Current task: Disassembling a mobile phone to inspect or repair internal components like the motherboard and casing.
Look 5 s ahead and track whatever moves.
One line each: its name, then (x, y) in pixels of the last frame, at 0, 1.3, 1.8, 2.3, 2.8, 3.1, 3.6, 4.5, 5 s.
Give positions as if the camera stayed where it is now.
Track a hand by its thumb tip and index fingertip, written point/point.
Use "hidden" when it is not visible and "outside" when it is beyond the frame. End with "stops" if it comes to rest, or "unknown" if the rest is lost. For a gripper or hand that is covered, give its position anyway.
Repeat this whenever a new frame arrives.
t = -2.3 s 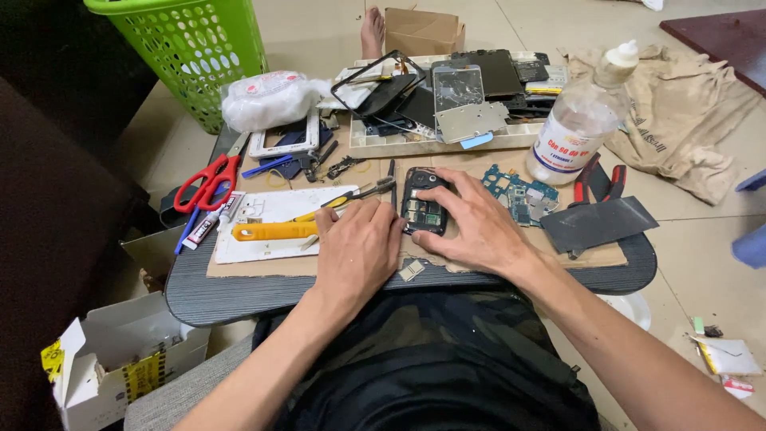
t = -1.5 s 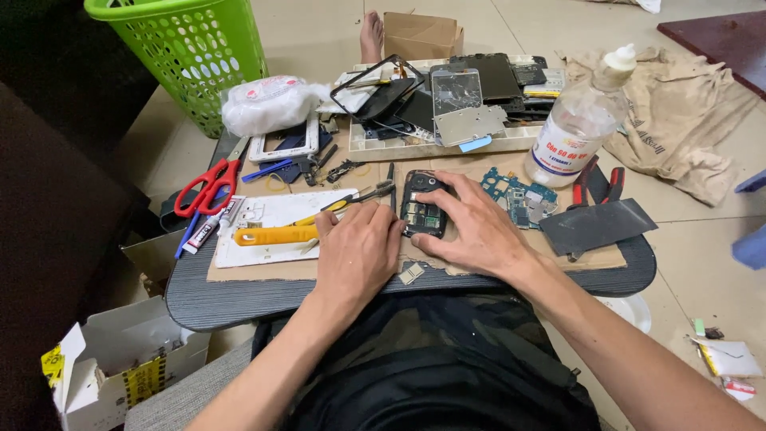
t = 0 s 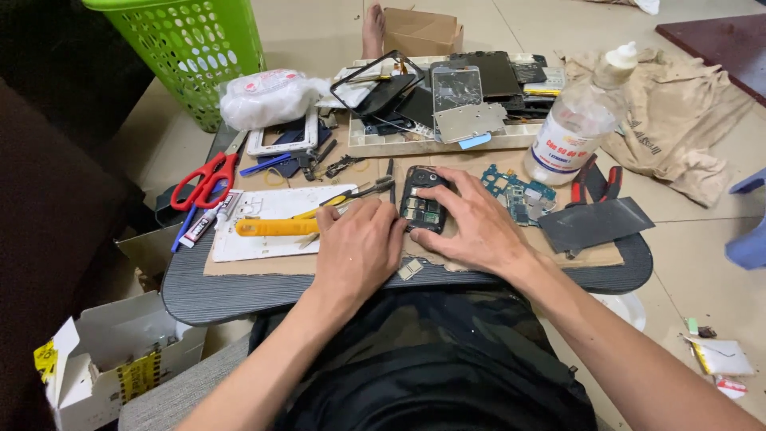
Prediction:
yellow-handled knife: (308, 226) (293, 241) (292, 244) (300, 239) stops
red-handled scissors: (212, 174) (212, 174) (212, 174) (212, 174) (211, 168) (208, 163) (250, 174) stops
left hand: (403, 220)/(390, 224) (382, 211)/(383, 206) (385, 213)/(384, 202) (265, 181)/(259, 167) (209, 191)/(176, 183) (203, 185)/(171, 173) (240, 173)/(216, 189) (202, 181)/(195, 186) (210, 176)/(204, 180)

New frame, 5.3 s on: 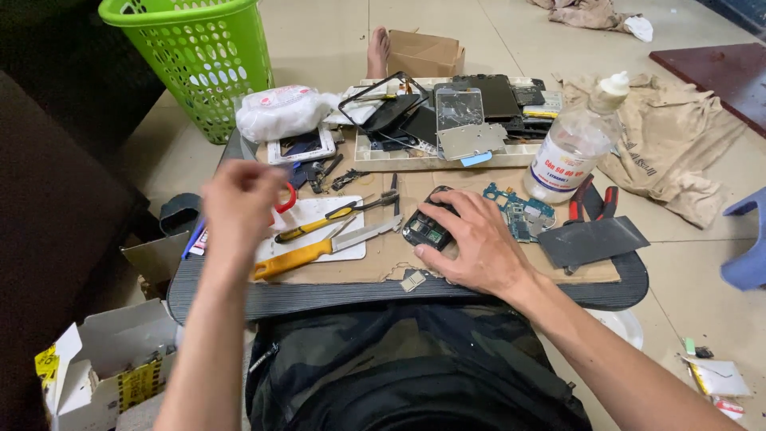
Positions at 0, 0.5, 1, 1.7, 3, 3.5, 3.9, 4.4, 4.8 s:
black opened mobile phone: (432, 219) (437, 224) (438, 233) stops
thin metal pry blade: (281, 202) (403, 229) (404, 231) (415, 244) stops
left hand: (280, 176)/(273, 173) (395, 241)/(391, 234) (396, 240)/(398, 240) (402, 250)/(403, 253) (407, 254)/(413, 255) stops
right hand: (421, 250)/(420, 210) (424, 252)/(425, 206) (430, 267)/(417, 221) (424, 264)/(418, 219) (427, 266)/(419, 197) stops

